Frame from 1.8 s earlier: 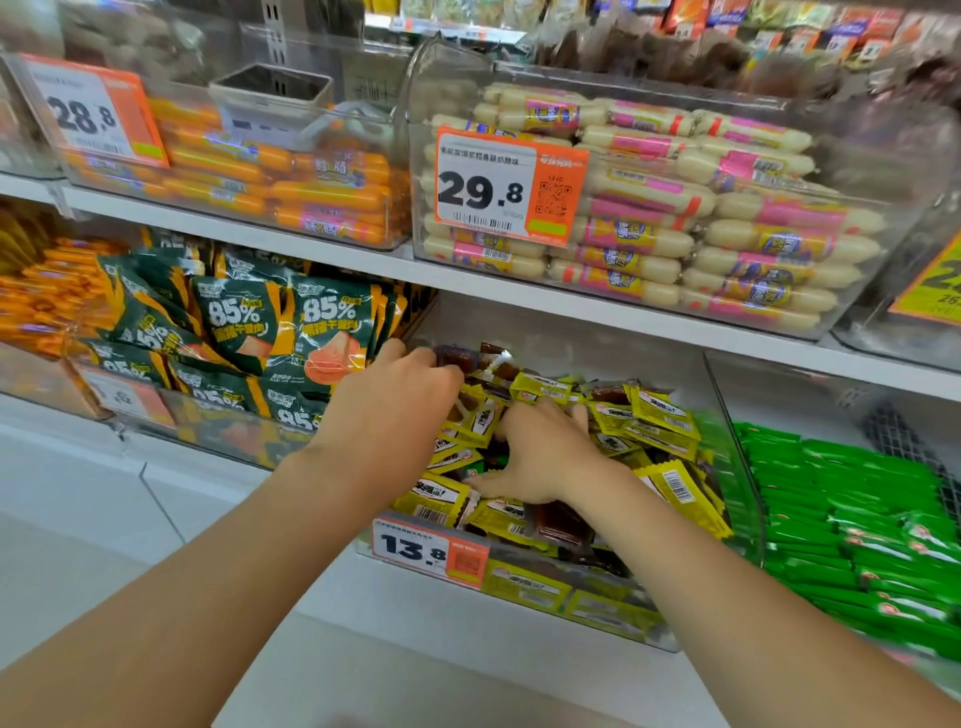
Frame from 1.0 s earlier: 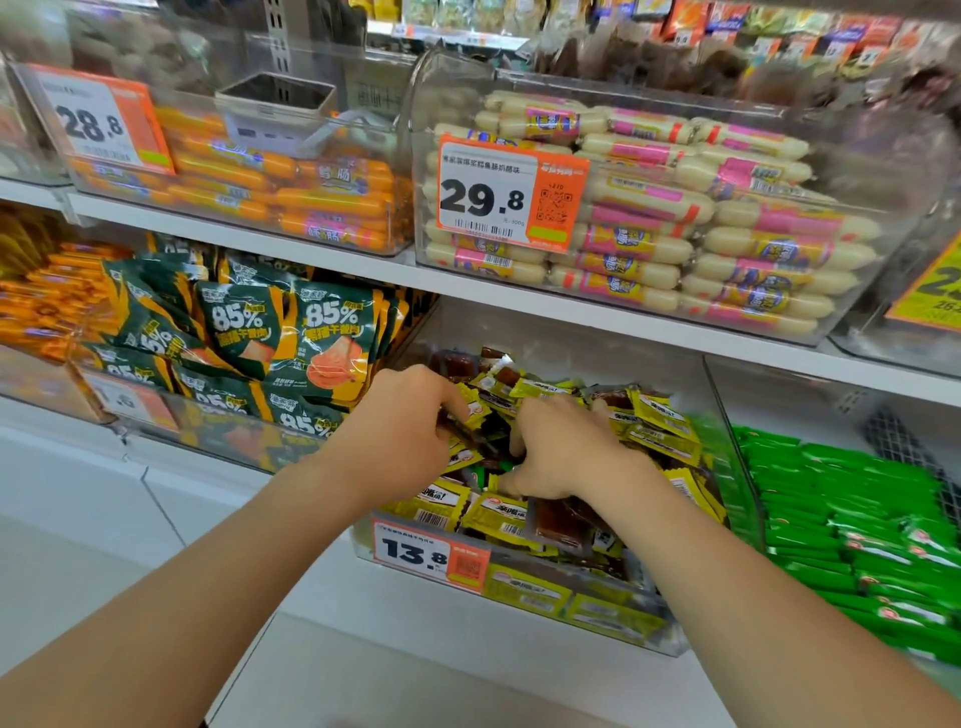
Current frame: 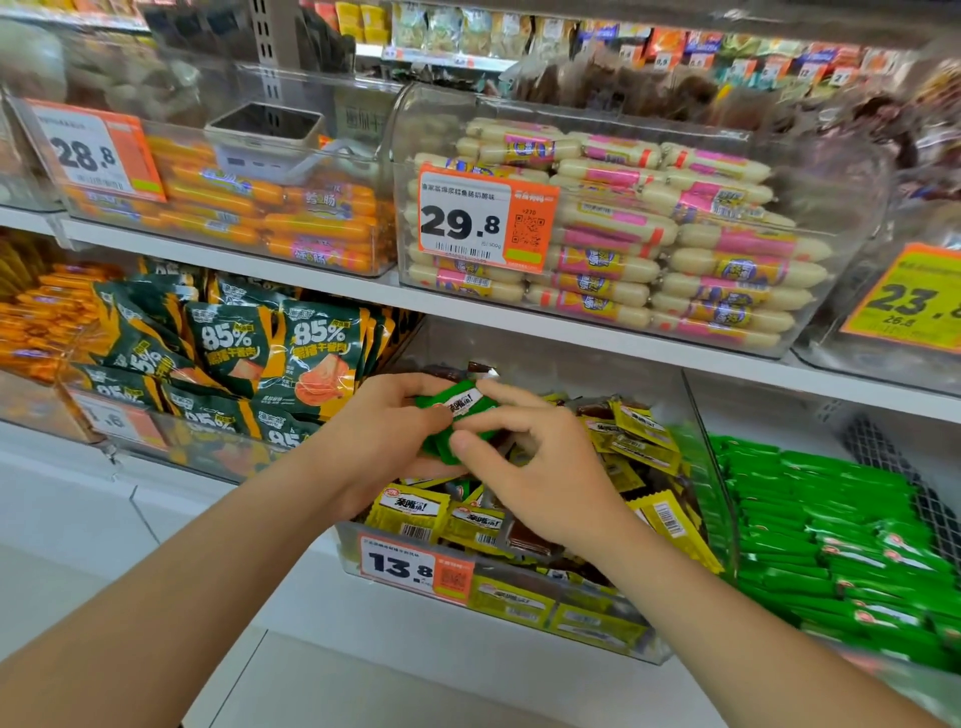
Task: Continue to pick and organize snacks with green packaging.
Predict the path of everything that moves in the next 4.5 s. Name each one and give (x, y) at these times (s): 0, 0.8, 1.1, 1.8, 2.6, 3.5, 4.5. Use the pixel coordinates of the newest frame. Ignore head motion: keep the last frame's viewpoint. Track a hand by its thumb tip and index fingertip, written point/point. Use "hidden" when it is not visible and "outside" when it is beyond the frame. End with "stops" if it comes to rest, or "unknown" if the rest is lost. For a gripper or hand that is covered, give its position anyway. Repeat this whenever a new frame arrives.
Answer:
bunch of green snack packets: (455, 414) (429, 413) (421, 410) (414, 395) (414, 382) (507, 422) (474, 439)
left hand: (454, 410)/(472, 401) (407, 397)/(430, 365) (396, 395)/(419, 365) (391, 380)/(411, 354) (384, 369)/(403, 342) (486, 407)/(510, 386) (456, 416)/(463, 395)
right hand: (459, 440)/(450, 419) (464, 482)/(479, 466) (481, 498)/(468, 459) (384, 465)/(425, 415) (519, 431)/(501, 381) (550, 406)/(557, 373) (550, 463)/(534, 443)

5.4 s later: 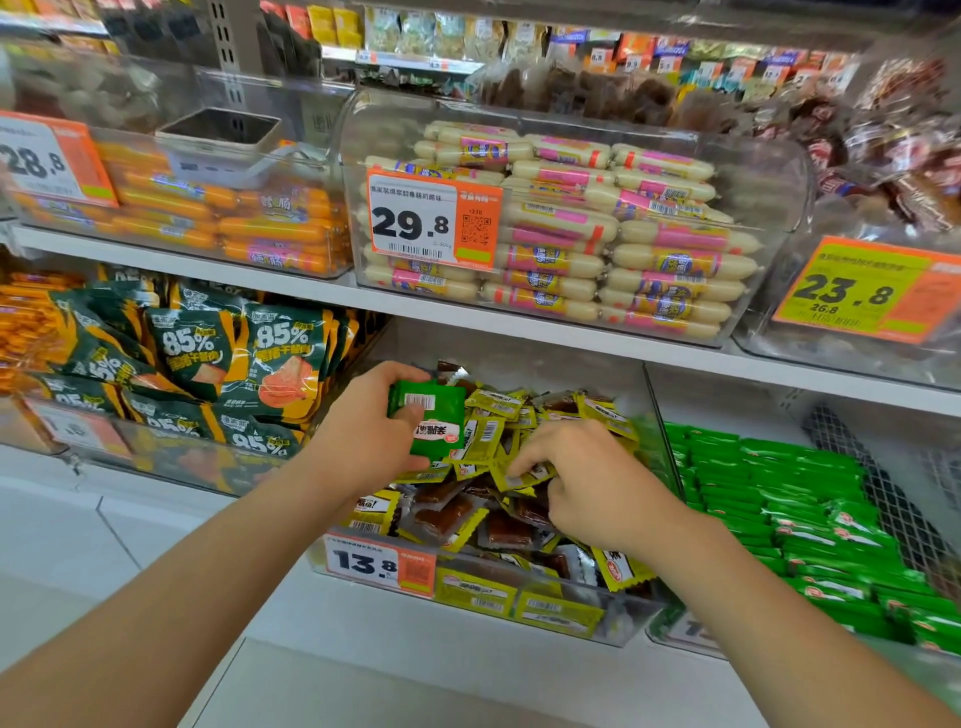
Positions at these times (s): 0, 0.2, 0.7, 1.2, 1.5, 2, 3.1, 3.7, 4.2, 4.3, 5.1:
bunch of green snack packets: (428, 420) (456, 423) (495, 399) (520, 420) (560, 416) (608, 430) (927, 584) (875, 609) (864, 609) (873, 615) (883, 602)
left hand: (419, 402)/(429, 377) (444, 411)/(462, 378) (479, 413)/(484, 362) (523, 408)/(519, 358) (562, 385)/(555, 365) (640, 408)/(620, 377) (815, 586)/(819, 615) (828, 649)/(818, 645) (826, 650)/(801, 610) (829, 650)/(819, 611) (885, 707)/(850, 599)
right hand: (559, 485)/(504, 476) (528, 440)/(501, 401) (495, 421)/(502, 363) (565, 414)/(534, 381) (601, 430)/(596, 417) (625, 490)/(644, 475) (922, 592)/(886, 520) (891, 632)/(849, 591) (887, 628)/(834, 579) (892, 631)/(845, 586) (883, 619)/(841, 562)

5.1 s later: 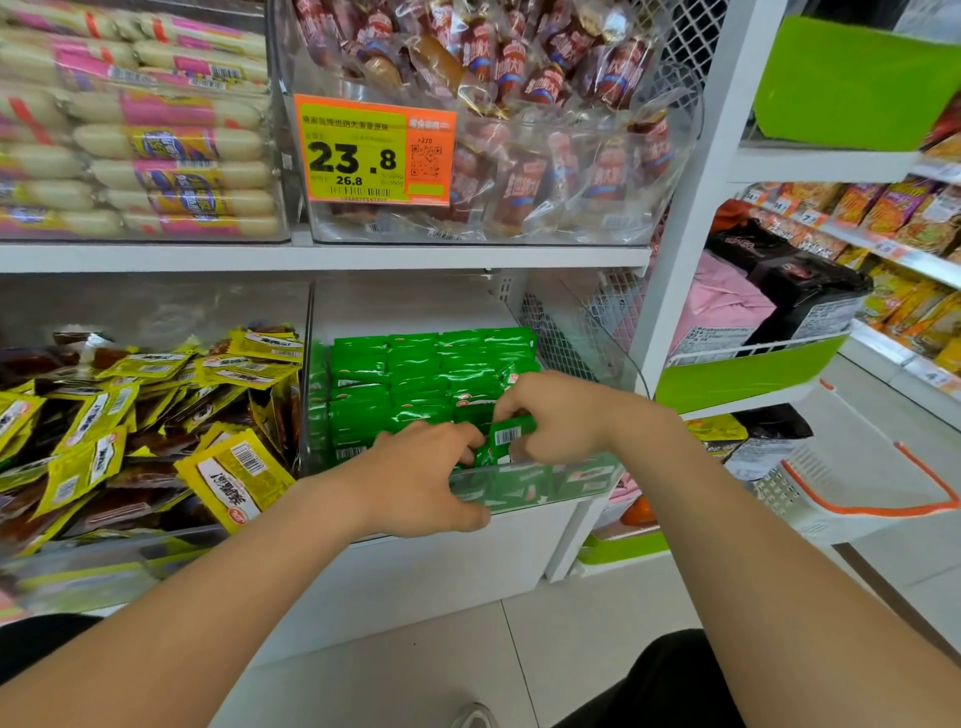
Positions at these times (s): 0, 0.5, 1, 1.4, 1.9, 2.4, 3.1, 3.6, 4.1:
bunch of green snack packets: (508, 435) (477, 384) (409, 355) (351, 324) (347, 327) (335, 322) stops
left hand: (493, 517)/(488, 442) (472, 405)/(476, 379) (351, 362)/(379, 313) (322, 365)/(304, 324) (323, 368)/(307, 331) (176, 379)/(207, 378) (223, 482)/(144, 376) (244, 451)/(233, 430) (278, 472)/(271, 474)
right hand: (509, 449)/(491, 415) (476, 381)/(470, 366) (420, 365)/(410, 338) (375, 352)/(371, 303) (366, 332)/(353, 300) (344, 324)/(330, 345) (164, 436)/(172, 376) (262, 339)/(239, 328) (308, 333)/(283, 330)

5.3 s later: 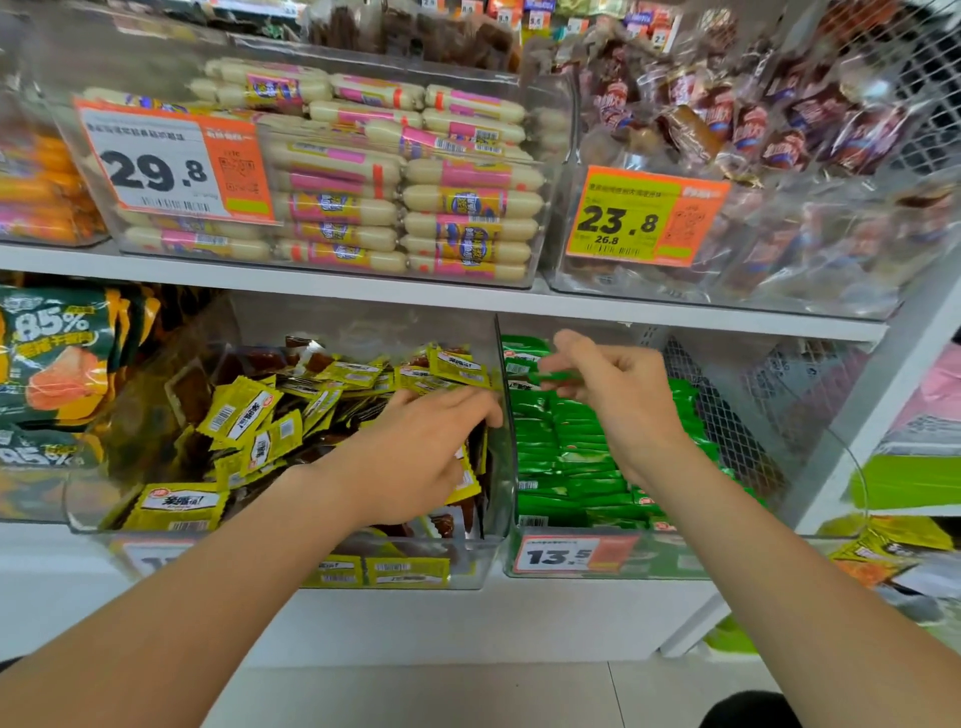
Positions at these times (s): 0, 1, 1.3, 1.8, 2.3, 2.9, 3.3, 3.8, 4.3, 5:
left hand: (452, 455)/(500, 425) (382, 385)/(389, 393) (202, 446)/(189, 450) (223, 510)/(210, 466) (283, 507)/(236, 441) (238, 483)/(206, 500) (215, 497)/(228, 496) (245, 452)/(236, 463) (231, 490)/(263, 478) (251, 491)/(248, 499)
right hand: (560, 342)/(545, 365) (517, 349)/(489, 352) (286, 478)/(292, 406) (294, 514)/(272, 422) (320, 423)/(298, 394) (286, 428)/(281, 433) (234, 437)/(225, 362) (351, 390)/(371, 370) (271, 445)/(238, 379) (274, 406)/(259, 385)

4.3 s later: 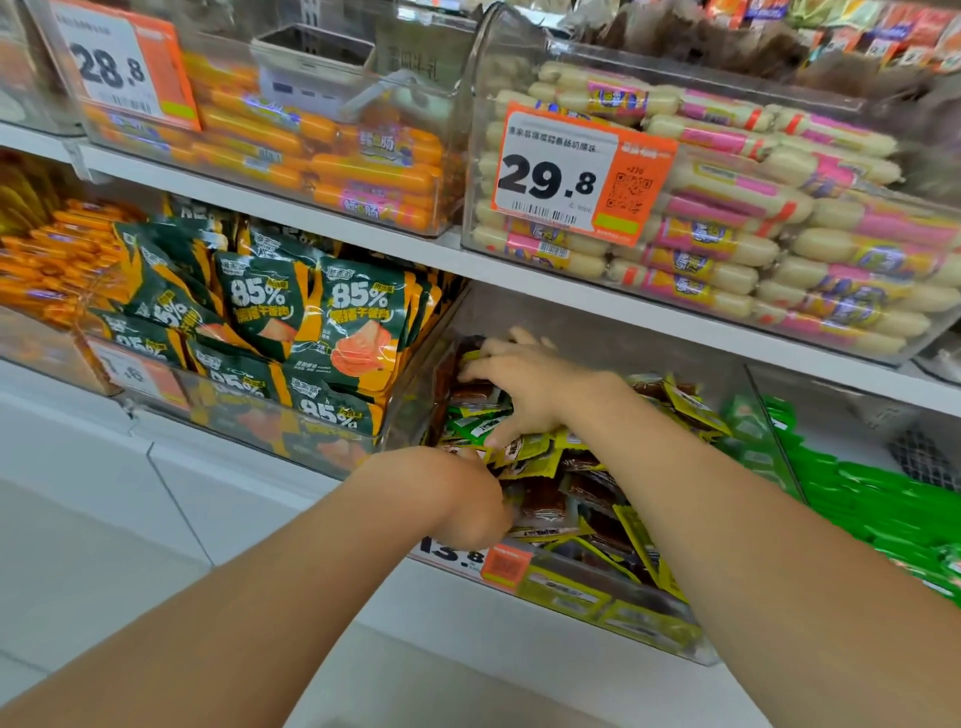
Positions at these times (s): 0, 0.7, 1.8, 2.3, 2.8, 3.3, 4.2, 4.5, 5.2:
bunch of green snack packets: hidden hidden (629, 514) (629, 514) (596, 516) (711, 440) (638, 445) (681, 431) (662, 415)
yellow snack packet: hidden hidden (752, 620) (637, 652) outside outside hidden hidden hidden
left hand: (476, 491)/(487, 481) (498, 499)/(476, 499) (656, 469)/(615, 409) (638, 462)/(608, 425) (643, 471)/(621, 447) (576, 453)/(582, 412) (601, 377)/(594, 371) (689, 458)/(702, 425) (517, 412)/(509, 428)
right hand: (489, 447)/(463, 372) (494, 408)/(479, 383) (675, 446)/(663, 415) (676, 570)/(667, 502) (611, 533)/(608, 415) (735, 414)/(710, 389) (677, 419)/(673, 427) (708, 421)/(705, 411) (668, 405)/(672, 374)

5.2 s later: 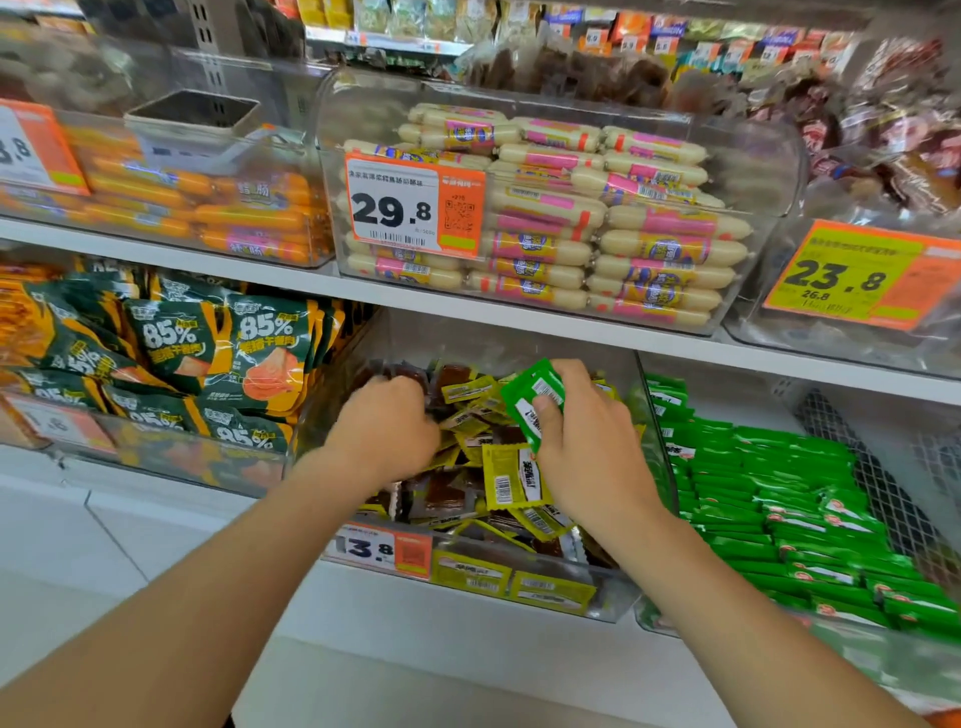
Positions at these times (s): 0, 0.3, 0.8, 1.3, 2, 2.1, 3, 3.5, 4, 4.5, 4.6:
bunch of green snack packets: (533, 401) (507, 376) (527, 378) (529, 385) (538, 407) (551, 398) (539, 430) (572, 392) (564, 401) (554, 418) (561, 424)
small bunch of green snack packets: hidden hidden hidden (434, 365) (466, 388) (461, 405) (483, 426) (475, 385) (511, 387) hidden hidden
left hand: (419, 415)/(412, 430) (418, 417)/(421, 411) (427, 380)/(439, 389) (429, 391)/(429, 374) (475, 396)/(484, 382) (460, 395)/(466, 386) (470, 407)/(475, 385) (459, 374)/(464, 357) (520, 397)/(524, 371) (542, 418)/(539, 372) (552, 388)/(553, 377)
right hand: (540, 391)/(544, 365) (512, 372)/(522, 346) (533, 370)/(541, 353) (534, 377)/(541, 351) (537, 391)/(528, 370) (547, 400)/(537, 365) (535, 407)/(542, 422) (576, 376)/(589, 358) (581, 384)/(577, 373) (561, 404)/(562, 378) (569, 410)/(570, 364)

